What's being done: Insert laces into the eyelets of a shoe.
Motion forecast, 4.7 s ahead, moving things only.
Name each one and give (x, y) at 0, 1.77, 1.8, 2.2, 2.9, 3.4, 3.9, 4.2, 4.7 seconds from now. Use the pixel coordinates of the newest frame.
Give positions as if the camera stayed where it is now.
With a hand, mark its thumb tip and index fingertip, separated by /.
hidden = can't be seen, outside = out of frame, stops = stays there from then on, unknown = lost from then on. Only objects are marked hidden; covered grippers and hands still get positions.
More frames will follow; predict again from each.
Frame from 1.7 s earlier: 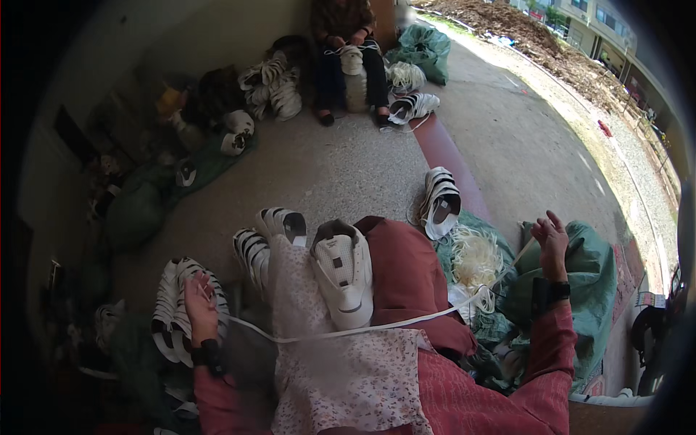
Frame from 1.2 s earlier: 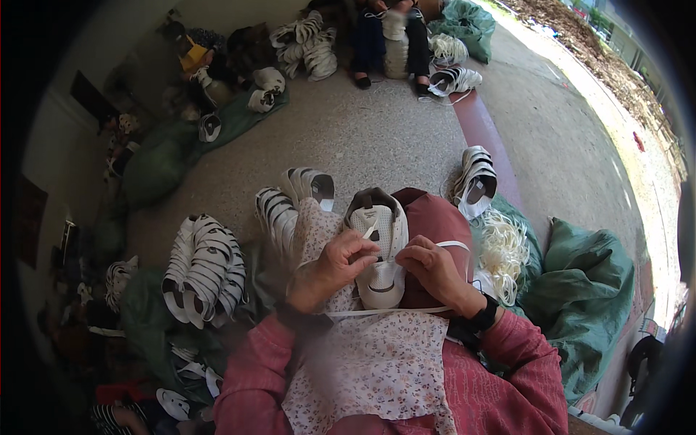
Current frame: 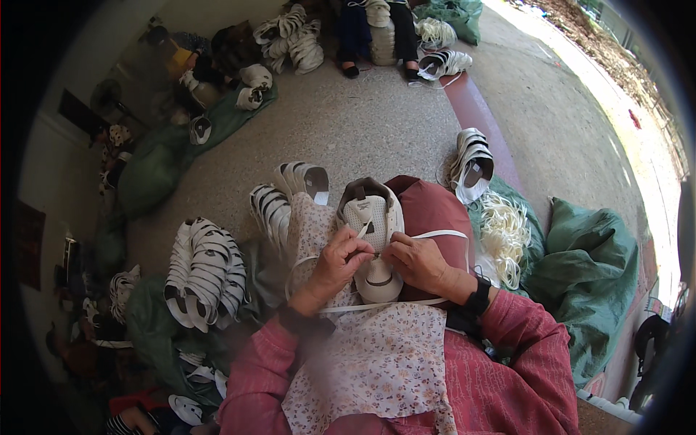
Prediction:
white flat shoelace: (372, 307) (336, 258) (335, 258) (374, 253) (382, 251) (386, 249) (382, 252) (389, 251) (388, 251)
left hand: (368, 258)/(367, 252) (204, 278)/(201, 279) (205, 279)/(202, 281) (216, 265)/(222, 259) (158, 336)/(161, 335) (158, 350)/(159, 349) (267, 254)/(273, 246) (379, 246)/(382, 237) (383, 246)/(386, 241)
right hand: (391, 264)/(391, 258) (415, 258)/(415, 255) (414, 261)/(415, 259) (580, 211)/(576, 218) (546, 232)/(537, 225) (564, 240)/(562, 235) (511, 204)/(505, 205) (404, 247)/(405, 244) (399, 250)/(406, 255)

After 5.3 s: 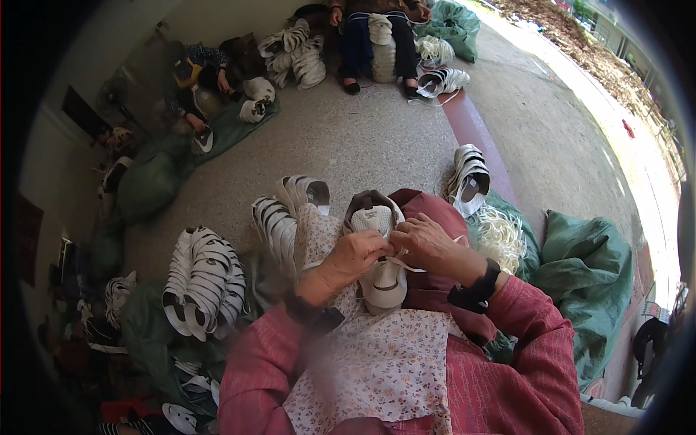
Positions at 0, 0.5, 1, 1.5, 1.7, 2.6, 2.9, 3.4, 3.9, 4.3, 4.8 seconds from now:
white flat shoelace: (396, 261) (396, 264) (382, 259) (377, 261) (378, 261) (382, 260) (383, 260) (369, 270) (377, 267) stops
left hand: (386, 253)/(389, 249) (389, 251)/(390, 246) (244, 249)/(245, 243) (300, 252)/(303, 248) (354, 261)/(354, 259) (367, 262)/(361, 268) (365, 264)/(358, 257) (364, 268)/(363, 246) (364, 272)/(361, 256) (366, 269)/(363, 257) (368, 271)/(359, 262)
right hand: (400, 254)/(395, 245) (402, 253)/(402, 244) (407, 251)/(396, 243) (406, 258)/(390, 252) (400, 252)/(392, 249) (398, 238)/(392, 235) (398, 240)/(391, 238) (382, 261)/(372, 252) (385, 260)/(373, 254) stops

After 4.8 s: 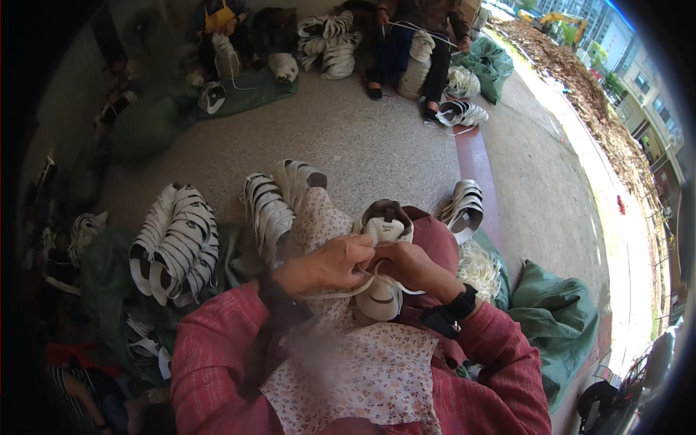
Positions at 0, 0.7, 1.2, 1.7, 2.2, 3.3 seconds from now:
white flat shoelace: (374, 278) (369, 277) (404, 270) (415, 287) (405, 281) (410, 277)
white sneaker upper with brown lining: (382, 259) (382, 260) (389, 260) (397, 267) (397, 267) (390, 261)
left hand: (365, 277)/(359, 266) (362, 275)/(354, 267) (377, 273)/(375, 265) (411, 268)/(412, 257) (397, 235)/(408, 235) (400, 250)/(408, 265)
right hand: (379, 270)/(372, 265) (373, 271)/(370, 265) (463, 212)/(459, 221) (453, 225)/(442, 231) (418, 245)/(423, 214) (416, 249)/(412, 250)

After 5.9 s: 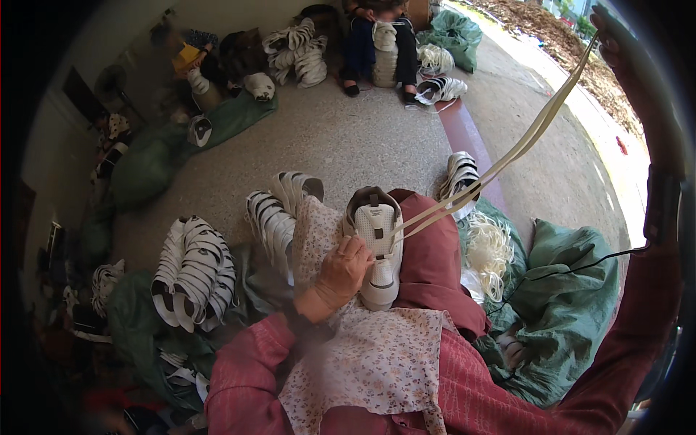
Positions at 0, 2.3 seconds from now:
white flat shoelace: (419, 225) (401, 222)

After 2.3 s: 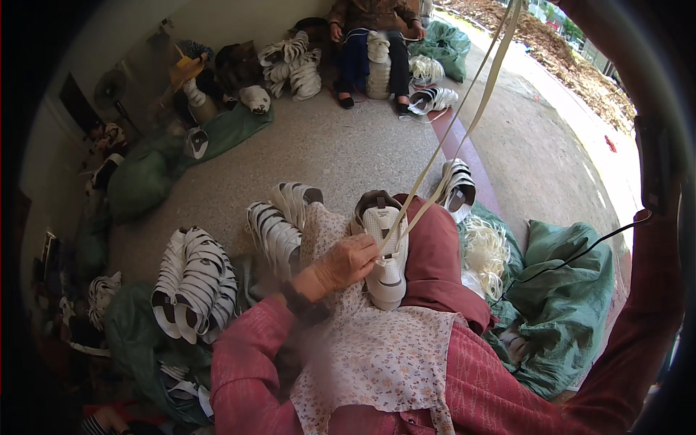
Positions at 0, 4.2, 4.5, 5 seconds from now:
white flat shoelace: (408, 223) (427, 244) (435, 243) (391, 245)
left hand: (373, 264)/(375, 259) (450, 201)/(430, 240) (479, 190)/(448, 236) (206, 254)/(221, 249)

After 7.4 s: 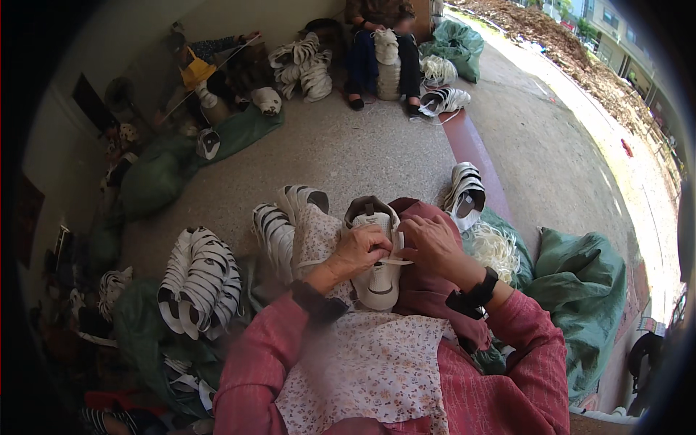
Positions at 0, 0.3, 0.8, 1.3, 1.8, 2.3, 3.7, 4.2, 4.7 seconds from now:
white flat shoelace: (391, 261) (393, 261) (384, 257) (367, 251) (375, 253) (380, 252) (369, 257) (369, 256) (334, 252)
left hand: (387, 254)/(387, 250) (387, 254)/(390, 248) (354, 228)/(351, 227) (233, 227)/(226, 218) (352, 245)/(340, 235) (362, 245)/(348, 251) (201, 250)/(209, 247) (155, 253)/(159, 244) (97, 211)/(101, 190)
right hand: (401, 252)/(400, 239) (403, 256)/(396, 241) (400, 254)/(404, 243) (405, 245)/(406, 238) (401, 257)/(410, 269) (407, 245)/(405, 250) (536, 202)/(529, 217) (448, 239)/(445, 233) (381, 254)/(378, 249)

